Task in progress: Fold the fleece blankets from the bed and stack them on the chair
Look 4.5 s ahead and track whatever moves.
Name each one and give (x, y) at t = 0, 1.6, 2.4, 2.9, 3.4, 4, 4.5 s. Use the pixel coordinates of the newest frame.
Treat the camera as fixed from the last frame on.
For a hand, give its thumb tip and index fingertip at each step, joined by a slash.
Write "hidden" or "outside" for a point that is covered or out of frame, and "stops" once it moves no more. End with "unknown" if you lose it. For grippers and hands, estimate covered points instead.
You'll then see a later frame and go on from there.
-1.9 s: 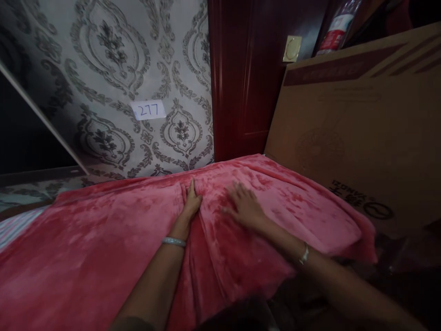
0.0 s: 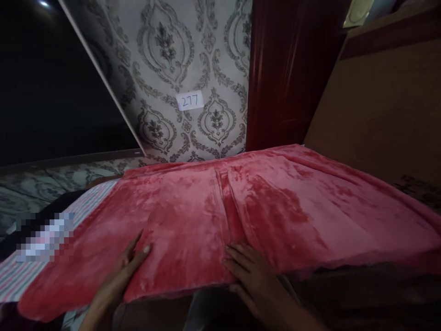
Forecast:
pink fleece blanket: (220, 225) (257, 204) (284, 215) (287, 215) (289, 213) (279, 190) (188, 165)
left hand: (149, 244)/(141, 233) (237, 121)/(235, 116) (282, 152)/(281, 151) (284, 157)/(281, 155) unknown
right hand: (237, 283)/(220, 261) (295, 220)/(290, 209) (358, 236)/(342, 224) (365, 236)/(359, 231) (352, 228)/(347, 219) (357, 190)/(350, 180) (267, 109)/(269, 105)

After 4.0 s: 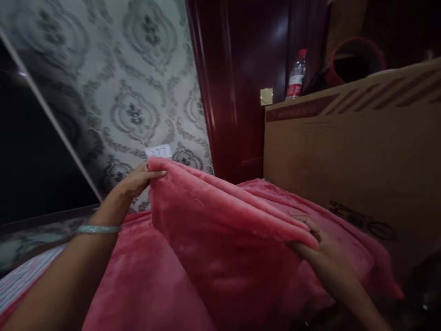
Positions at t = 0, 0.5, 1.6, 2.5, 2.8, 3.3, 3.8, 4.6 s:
pink fleece blanket: (227, 244) (148, 228) (181, 282) (186, 283) stops
left hand: (170, 176)/(167, 170) (64, 190)/(70, 184) outside/(149, 322) (183, 296)/(171, 263) (184, 301)/(174, 266) (174, 304)/(166, 273) outside/(145, 304) outside/(142, 303)
right hand: (285, 234)/(282, 223) (209, 173)/(213, 167) (259, 299)/(235, 286) (175, 257)/(169, 243) (188, 237)/(187, 228) (167, 251)/(158, 244) (144, 266)/(135, 255) (174, 244)/(170, 239)

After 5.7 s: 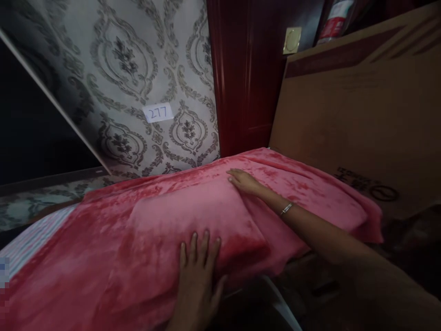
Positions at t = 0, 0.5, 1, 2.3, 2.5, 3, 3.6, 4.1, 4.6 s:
left hand: (214, 268)/(220, 238) (251, 281)/(257, 246) (182, 201)/(194, 196) (204, 186)/(208, 182) (200, 185)/(203, 183) (237, 281)/(253, 247) (234, 283)/(245, 254) (207, 295)/(211, 260) (167, 281)/(168, 252)
right hand: (229, 179)/(226, 172) (220, 211)/(214, 198) (170, 261)/(154, 244) (166, 274)/(153, 264) (166, 267)/(154, 260) (206, 197)/(201, 189) (205, 180)/(202, 175) (175, 226)/(164, 215) (159, 221)/(148, 209)

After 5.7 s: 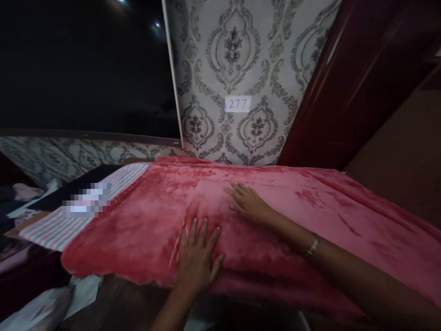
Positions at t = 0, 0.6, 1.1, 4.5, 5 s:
pink fleece blanket: (238, 225) (238, 225) (238, 225) (232, 211) (251, 225)
left hand: (217, 251)/(219, 228) (198, 247)/(199, 226) (246, 275)/(256, 247) unknown
right hand: (228, 206)/(225, 189) (317, 262)/(307, 238) (321, 253)/(317, 232) (310, 225)/(304, 202) (386, 265)/(359, 209)

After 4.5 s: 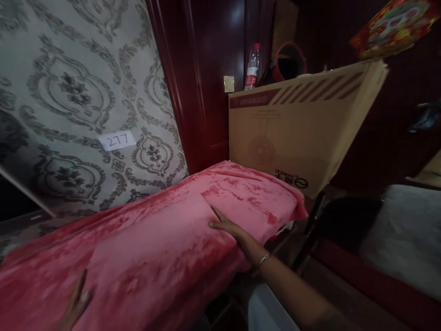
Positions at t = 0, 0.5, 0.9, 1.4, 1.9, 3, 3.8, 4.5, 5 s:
pink fleece blanket: (155, 257) (159, 273) (285, 237) outside outside outside outside outside outside
right hand: (209, 226)/(209, 205) (228, 234)/(219, 201) outside/(425, 147) outside outside outside unknown

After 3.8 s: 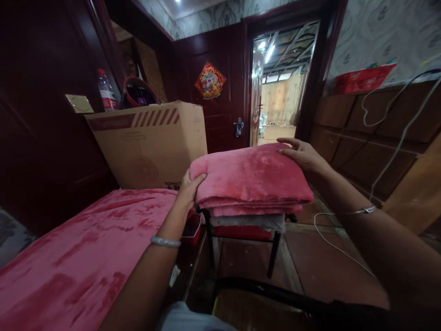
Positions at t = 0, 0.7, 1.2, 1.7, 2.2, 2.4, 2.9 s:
pink fleece blanket: (249, 179) (247, 193) (247, 193) (247, 193) (247, 193) (247, 193) hidden
left hand: (207, 175)/(203, 167) (228, 160)/(216, 141) (244, 187)/(233, 162) (177, 222)/(174, 199) outside outside outside
right hand: (276, 152)/(275, 143) (244, 157)/(243, 134) (246, 183)/(242, 159) (248, 180)/(243, 157) (174, 317)/(141, 307) outside outside/(72, 323)

